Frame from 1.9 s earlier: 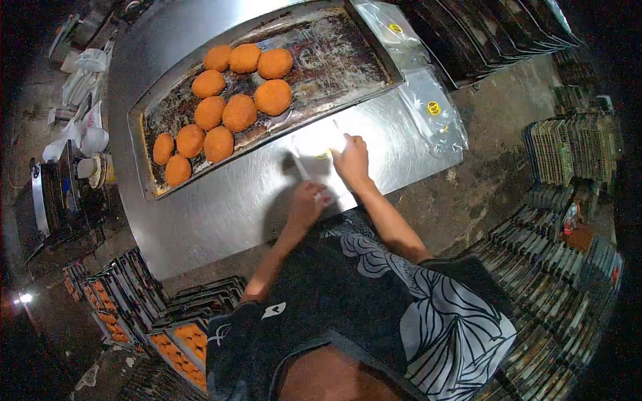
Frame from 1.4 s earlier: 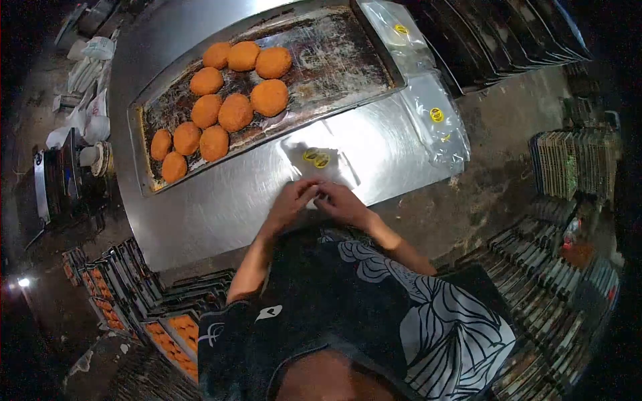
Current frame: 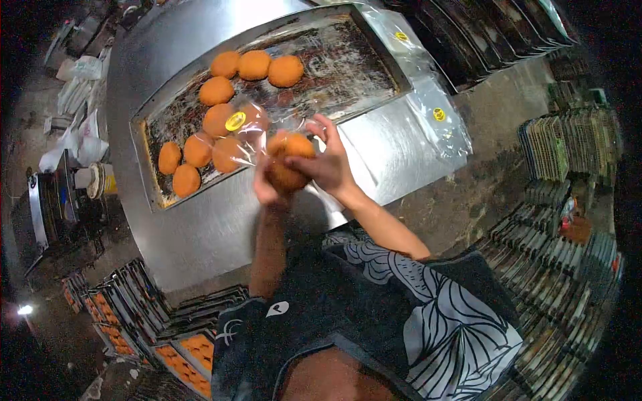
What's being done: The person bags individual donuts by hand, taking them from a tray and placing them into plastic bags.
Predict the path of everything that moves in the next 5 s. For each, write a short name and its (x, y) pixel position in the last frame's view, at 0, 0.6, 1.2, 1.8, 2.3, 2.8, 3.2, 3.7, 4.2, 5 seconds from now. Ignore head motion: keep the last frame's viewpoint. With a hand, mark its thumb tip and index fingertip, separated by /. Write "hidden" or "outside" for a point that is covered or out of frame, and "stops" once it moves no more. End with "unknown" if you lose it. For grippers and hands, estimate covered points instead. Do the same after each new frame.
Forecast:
round orange donut: (289, 160) (268, 160) hidden hidden hidden hidden hidden hidden hidden hidden
round orange donut: (250, 121) (250, 121) (250, 121) (250, 121) (266, 133) (269, 154) (242, 176) hidden hidden hidden
round orange donut: (228, 154) (228, 154) (228, 154) (228, 154) (228, 154) (228, 154) (228, 154) (228, 154) (228, 154) (210, 191)
clear plastic bag with yellow sticker: (256, 135) (264, 156) hidden hidden hidden hidden hidden hidden hidden hidden
clear plastic bag with yellow sticker: hidden hidden (339, 180) (283, 137) (185, 206) (253, 148) (241, 174) hidden hidden hidden
clear plastic bag with yellow sticker: hidden hidden hidden hidden hidden hidden hidden (339, 188) (333, 185) (169, 227)
left hand: (261, 158)/(271, 135) (277, 179)/(288, 164) (332, 184)/(336, 186) (302, 179)/(294, 169) (183, 212)/(182, 199) (263, 175)/(277, 157) (264, 188)/(278, 173) (338, 193)/(337, 189) (345, 188)/(340, 182) (180, 218)/(177, 210)
right hand: (286, 166)/(309, 123) (293, 184)/(292, 144) (347, 218)/(344, 211) (317, 139)/(289, 137) (262, 138)/(276, 119) (275, 150)/(301, 119) (272, 168)/(272, 154) (344, 208)/(341, 205) (348, 188)/(341, 183) (221, 196)/(223, 162)

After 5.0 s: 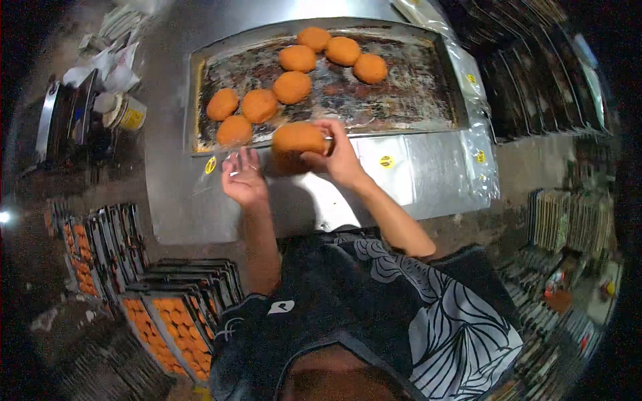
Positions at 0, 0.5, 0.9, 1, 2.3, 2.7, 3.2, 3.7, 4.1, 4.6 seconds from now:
round orange donut: (298, 146) (361, 140) outside hidden hidden hidden hidden hidden hidden hidden
round orange donut: (370, 68) (370, 68) (370, 68) (370, 68) (370, 68) (345, 133) (376, 144) (370, 133) (438, 2) hidden
clear plastic bag with yellow sticker: (229, 168) (353, 135) outside hidden hidden hidden hidden hidden hidden hidden
clear plastic bag with yellow sticker: hidden hidden (395, 171) (400, 179) (291, 132) (296, 136) (366, 136) (371, 134) (437, 3) hidden
left hand: (228, 166)/(227, 157) (350, 154)/(363, 143) (381, 202)/(384, 190) (375, 206)/(381, 196) (278, 133)/(278, 123) (295, 145)/(295, 127) (350, 152)/(359, 138) (360, 163)/(363, 159) (405, 196)/(405, 187) (397, 189)/(394, 186)
right hand: (301, 157)/(313, 125) (359, 165)/(362, 138) (377, 91)/(378, 68) (388, 163)/(387, 158) (376, 79)/(372, 55) (344, 162)/(354, 134) (365, 171)/(407, 136) (379, 167)/(388, 144) (387, 145)/(392, 116) (404, 200)/(405, 198)

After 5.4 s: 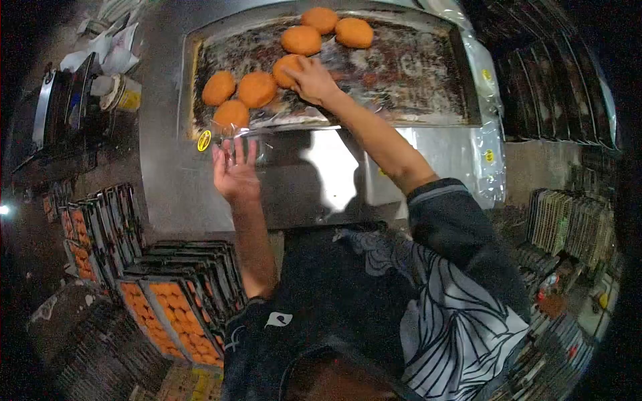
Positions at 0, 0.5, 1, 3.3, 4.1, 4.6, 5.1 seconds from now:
round orange donut: (290, 71) (310, 144) (311, 136) hidden hidden hidden hidden
round orange donut: (354, 33) (354, 33) (354, 33) (326, 149) (347, 8) outside hidden
clear plastic bag with yellow sticker: (225, 146) (299, 125) (325, 141) hidden hidden hidden hidden
clear plastic bag with yellow sticker: hidden hidden hidden (295, 104) (360, 52) outside hidden
clear plastic bag with yellow sticker: hidden hidden hidden hidden (377, 164) (384, 171) (310, 131)
left hand: (216, 152)/(218, 142) (299, 139)/(321, 121) (341, 179)/(347, 175) (317, 132)/(332, 114) (385, 202)/(384, 189) (388, 190)/(386, 182) (295, 157)/(301, 147)
right hand: (293, 92)/(286, 68) (325, 176)/(356, 130) (362, 145)/(367, 129) (351, 179)/(367, 136) (401, 66)/(407, 53) (396, 197)/(396, 193) (336, 148)/(318, 136)

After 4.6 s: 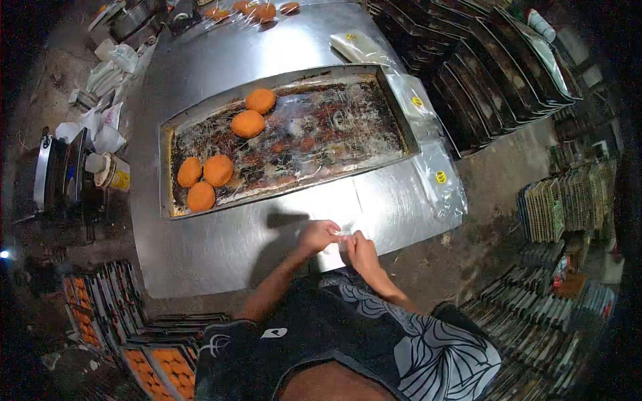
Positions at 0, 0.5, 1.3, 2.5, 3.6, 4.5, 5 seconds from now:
round orange donut: (190, 171) (190, 171) (243, 160) (271, 37) stops
round orange donut: (218, 170) (218, 170) (218, 170) (218, 170) (306, 164) (297, 200) hidden
clear plastic bag with yellow sticker: (339, 221) (267, 198) (183, 239) (271, 37) stops
clear plastic bag with yellow sticker: hidden hidden hidden (337, 220) (232, 208) (304, 196) hidden
left hand: (340, 236)/(338, 230) (247, 221)/(252, 213) (169, 246)/(170, 235) (334, 226)/(334, 227) (221, 209)/(225, 200) (327, 236)/(334, 229) (334, 226)/(336, 226)
right hand: (349, 241)/(349, 238) (273, 208)/(260, 201) (236, 179)/(221, 153) (339, 249)/(338, 246) (304, 164)/(304, 138) (317, 175)/(314, 168) (342, 253)/(339, 248)

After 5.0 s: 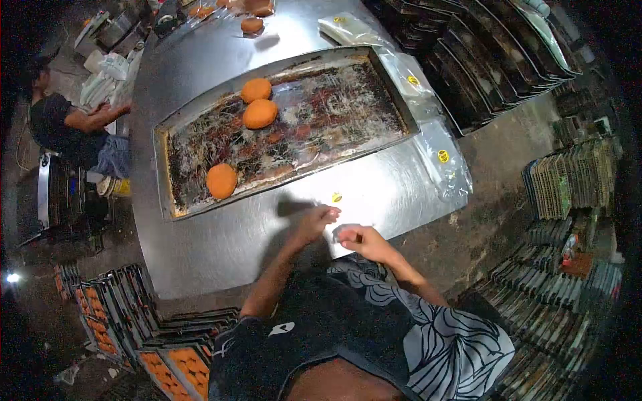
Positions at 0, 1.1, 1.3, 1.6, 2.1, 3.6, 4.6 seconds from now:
round orange donut: (222, 180) (227, 179) (217, 203) (254, 186) hidden hidden hidden
round orange donut: (260, 113) (260, 113) (260, 113) (260, 113) (260, 113) (242, 173) (317, 158)
clear plastic bag with yellow sticker: (339, 209) (170, 246) (188, 215) (237, 184) hidden hidden hidden
clear plastic bag with yellow sticker: hidden hidden hidden hidden (332, 215) (207, 186) (254, 160)
left hand: (335, 214)/(338, 213) (172, 248)/(170, 238) (191, 224)/(191, 208) (245, 197)/(257, 180) (339, 227)/(341, 225) (203, 188)/(210, 176) (236, 166)/(252, 154)
right hand: (344, 241)/(341, 237) (223, 188)/(229, 168) (215, 206)/(229, 172) (257, 192)/(278, 164) (314, 205)/(312, 194) (252, 190)/(246, 168) (312, 183)/(317, 153)

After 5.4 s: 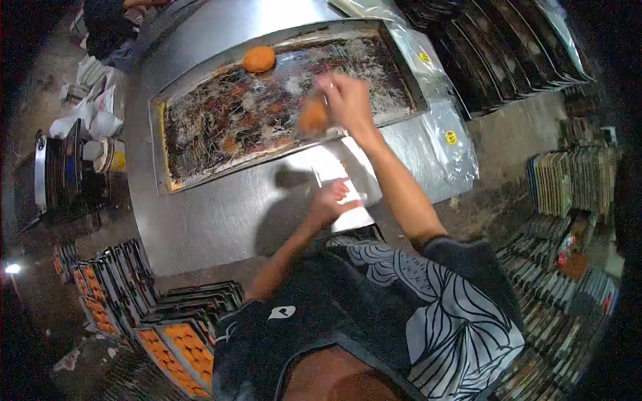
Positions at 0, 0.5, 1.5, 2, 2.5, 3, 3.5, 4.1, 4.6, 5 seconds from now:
round orange donut: (259, 59) (259, 59) (259, 59) (232, 76) (220, 143) (272, 137) (271, 160) hidden hidden hidden
clear plastic bag with yellow sticker: (339, 180) (333, 174) (227, 117) (162, 169) (205, 134) (240, 129) (276, 159) hidden hidden hidden
left hand: (350, 199)/(346, 190) (339, 184)/(342, 182) (234, 161)/(231, 147) (155, 176)/(160, 167) (200, 149)/(215, 135) (251, 145)/(248, 131) (288, 180)/(296, 169) (243, 280)/(242, 270) (376, 343)/(373, 339) (358, 356)/(357, 350)
right hand: (316, 90)/(314, 85) (336, 200)/(336, 189) (246, 120)/(231, 122) (230, 90)/(236, 70) (227, 162)/(217, 115) (272, 162)/(292, 109) (291, 145)/(290, 140) (264, 234)/(258, 228) (283, 327)/(281, 322) (230, 356)/(235, 355)

